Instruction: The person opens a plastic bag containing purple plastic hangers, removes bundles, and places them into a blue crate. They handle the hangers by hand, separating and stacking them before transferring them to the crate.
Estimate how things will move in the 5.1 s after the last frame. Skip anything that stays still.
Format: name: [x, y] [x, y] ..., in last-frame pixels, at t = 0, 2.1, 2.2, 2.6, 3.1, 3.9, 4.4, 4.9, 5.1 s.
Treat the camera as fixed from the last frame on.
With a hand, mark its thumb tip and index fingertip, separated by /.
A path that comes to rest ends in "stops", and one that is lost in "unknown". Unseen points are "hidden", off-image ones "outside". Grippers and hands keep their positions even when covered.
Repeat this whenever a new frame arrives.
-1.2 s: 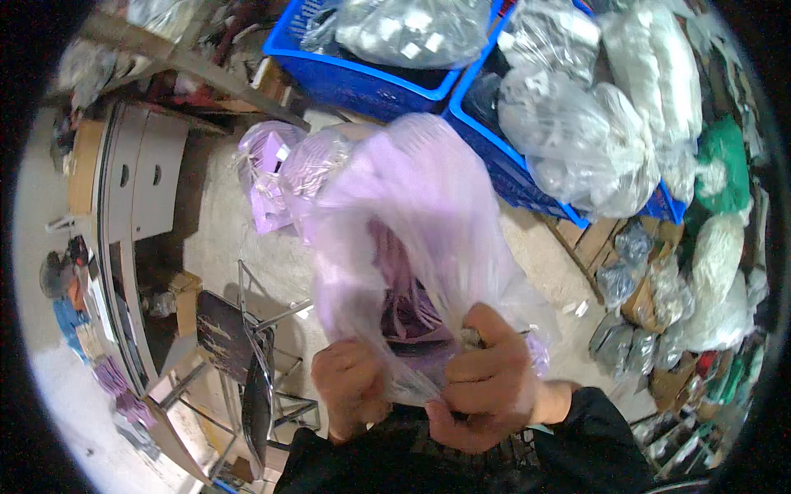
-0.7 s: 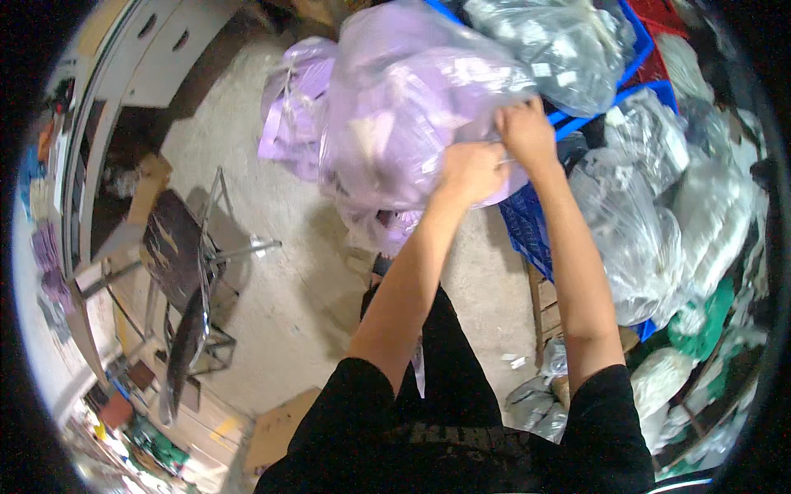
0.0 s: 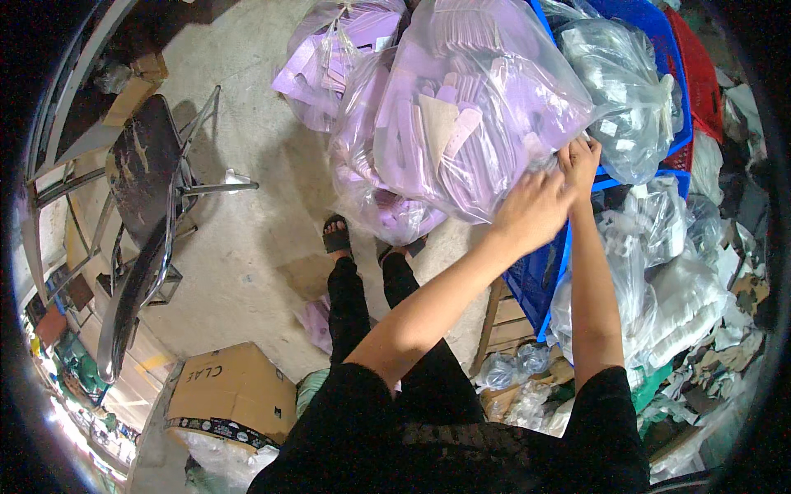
large clear plastic bag of purple pieces: [476, 109] [479, 113] [481, 114] [485, 115] [513, 132] [552, 135] stops
tan paper card with handwriting: [436, 126] [441, 106] [443, 107] [446, 117] [613, 143] [541, 185] [527, 216] [534, 199] [526, 195]
left hand: [566, 208]/[562, 192] [434, 133]/[432, 126] [434, 132]/[432, 126] [430, 130]/[426, 125] [428, 129]/[420, 126] [538, 203]/[537, 183] [538, 196]/[540, 183] [522, 172]/[522, 167] [503, 169]/[502, 161]
right hand: [557, 141]/[559, 143] [469, 127]/[469, 134] [472, 126]/[471, 132] [491, 137]/[486, 135] [651, 177]/[637, 167] [553, 248]/[558, 243] [591, 232]/[583, 215] [601, 234]/[589, 220] [595, 230]/[582, 216]

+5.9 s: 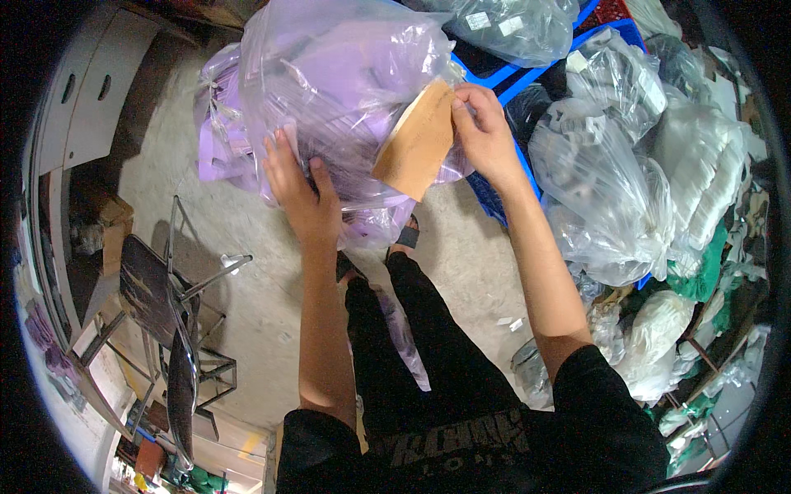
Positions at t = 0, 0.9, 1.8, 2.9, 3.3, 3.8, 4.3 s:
large clear plastic bag of purple pieces: [346, 105] [312, 124] [292, 127] [279, 105] stops
tan paper card with handwriting: [417, 141] [233, 271] [217, 275] [219, 237] [226, 221] [234, 213] [227, 221]
worn black chair with metal frame: [169, 327] [169, 327] [169, 327] [168, 347] [203, 361] [236, 381] [230, 371]
left hand: [317, 156]/[278, 131] [269, 217]/[255, 211] [269, 213]/[251, 203] [203, 361]/[177, 333] [261, 396]/[246, 377] [309, 432]/[294, 415] [340, 401]/[336, 394]
right hand: [456, 104]/[455, 100] [246, 250]/[250, 239] [229, 245]/[230, 240] [236, 197]/[237, 194] [239, 182]/[238, 190] [243, 176]/[242, 182] [243, 187]/[245, 190]

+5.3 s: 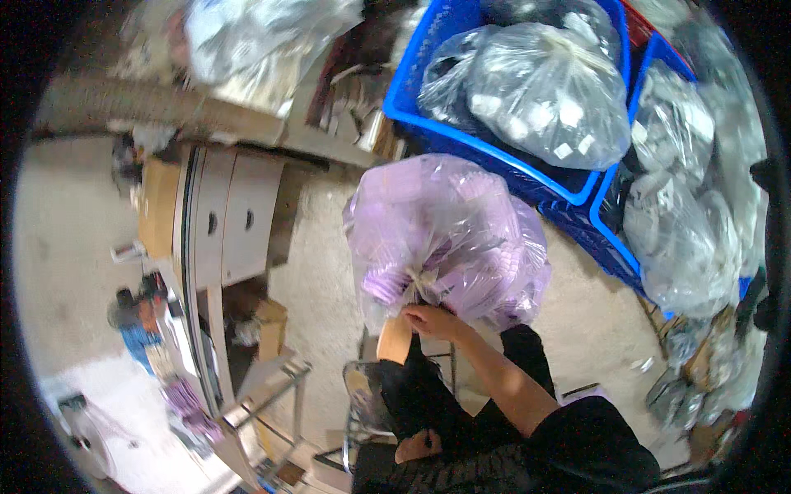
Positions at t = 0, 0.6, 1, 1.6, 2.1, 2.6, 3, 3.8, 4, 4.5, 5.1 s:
large clear plastic bag of purple pieces: [435, 237] [435, 237] [435, 237] [435, 237] [423, 268] [426, 265] [422, 268] [417, 278] [417, 272] stops
tan paper card with handwriting: [395, 338] [392, 331] [401, 310] [394, 372] [378, 372] [398, 376] [394, 375] [387, 374] [389, 360] [391, 368] [393, 379]
left hand: [432, 437]/[428, 439] [365, 360]/[359, 361] [378, 361]/[373, 363] [380, 346]/[387, 341] [390, 314]/[382, 303] [389, 312]/[384, 299] [391, 316]/[386, 303] [389, 332]/[379, 317] [383, 324]/[379, 315] [382, 324]/[379, 322] [386, 330]/[388, 325]
right hand: [405, 320]/[404, 318] [409, 310]/[406, 307] [423, 304]/[423, 297] [413, 365]/[413, 361] [390, 368]/[389, 362] [397, 357]/[402, 353] [393, 333]/[398, 329] [387, 348]/[392, 343] [390, 341]/[391, 333] [390, 334]/[395, 333] [389, 338]/[397, 337]

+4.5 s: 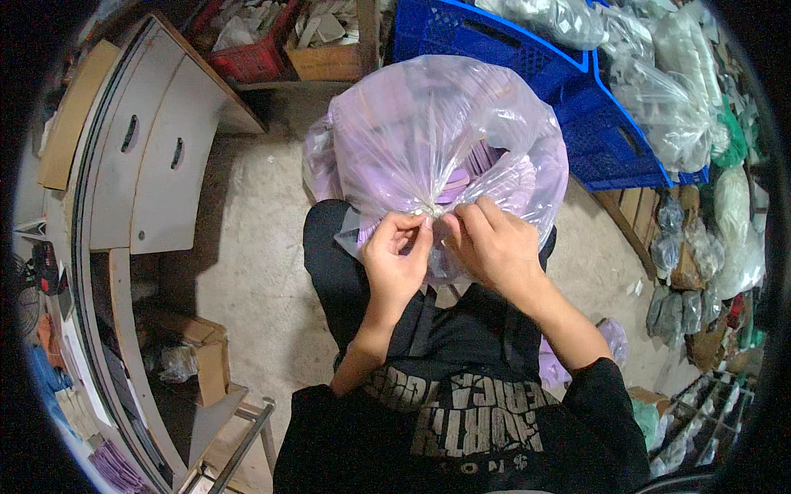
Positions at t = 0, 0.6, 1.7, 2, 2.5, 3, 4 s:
tan paper card with handwriting: [467, 291] [474, 311] [474, 306] [475, 304] hidden hidden [469, 311]
left hand: [427, 223]/[420, 221] [437, 229]/[440, 216] [437, 229]/[443, 216] [439, 220]/[446, 210] [444, 209]/[443, 205] [433, 228]/[437, 203] [432, 220]/[440, 208]
right hand: [454, 223]/[463, 215] [454, 231]/[460, 234] [461, 219]/[457, 254] [456, 230]/[461, 226] [471, 237]/[462, 210] [454, 241]/[461, 231] [455, 222]/[453, 240]

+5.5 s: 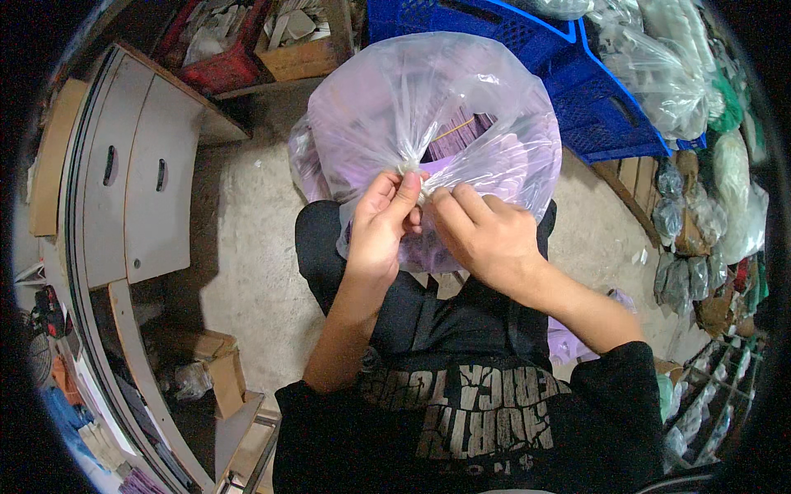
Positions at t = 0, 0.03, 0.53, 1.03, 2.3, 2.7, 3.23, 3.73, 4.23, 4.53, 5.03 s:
tan paper card with handwriting: hidden hidden [453, 296] [441, 288] hidden [440, 290] [433, 289] [447, 280] [439, 280] stops
left hand: [410, 173]/[424, 179] [409, 174]/[423, 177] [396, 186]/[414, 175] [393, 189]/[408, 174] [383, 187]/[404, 180] [374, 198]/[387, 178] [367, 204]/[377, 175] [373, 207]/[385, 181] [363, 199]/[378, 177] [360, 198]/[377, 180] [364, 206]/[379, 179]
right hand: [445, 222]/[444, 202] [443, 221]/[443, 201] [431, 200]/[429, 193] [424, 190]/[414, 193] [416, 209]/[428, 199] [407, 197]/[412, 193] [393, 194]/[393, 184] [408, 200]/[420, 183] [402, 196]/[406, 186] [395, 189]/[396, 180] [392, 197]/[389, 185]

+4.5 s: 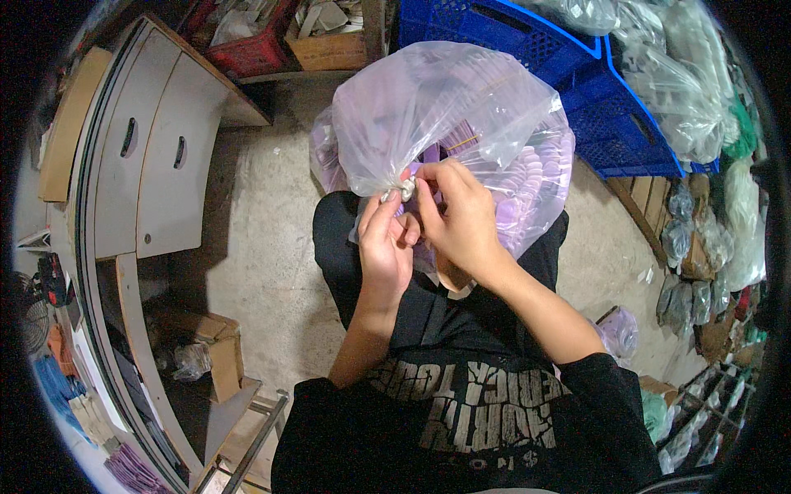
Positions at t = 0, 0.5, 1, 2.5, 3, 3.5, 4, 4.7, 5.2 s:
tan paper card with handwriting: [454, 278] [455, 277] hidden [460, 269] [457, 274] [457, 275] [462, 279] [444, 274] [438, 280]
left hand: [385, 191]/[403, 175] [388, 199]/[404, 175] [398, 200]/[420, 179] [415, 204]/[424, 188] [411, 197]/[423, 184] [408, 196]/[415, 187] [404, 194]/[410, 188] [399, 194]/[406, 185] [399, 191]/[409, 183]
right hand: [421, 185]/[423, 176] [418, 193]/[415, 181] [415, 219]/[429, 198] [431, 209]/[436, 193] [426, 207]/[439, 181] [423, 209]/[432, 183] [421, 219]/[429, 200] [417, 218]/[438, 197] [414, 217]/[419, 199]

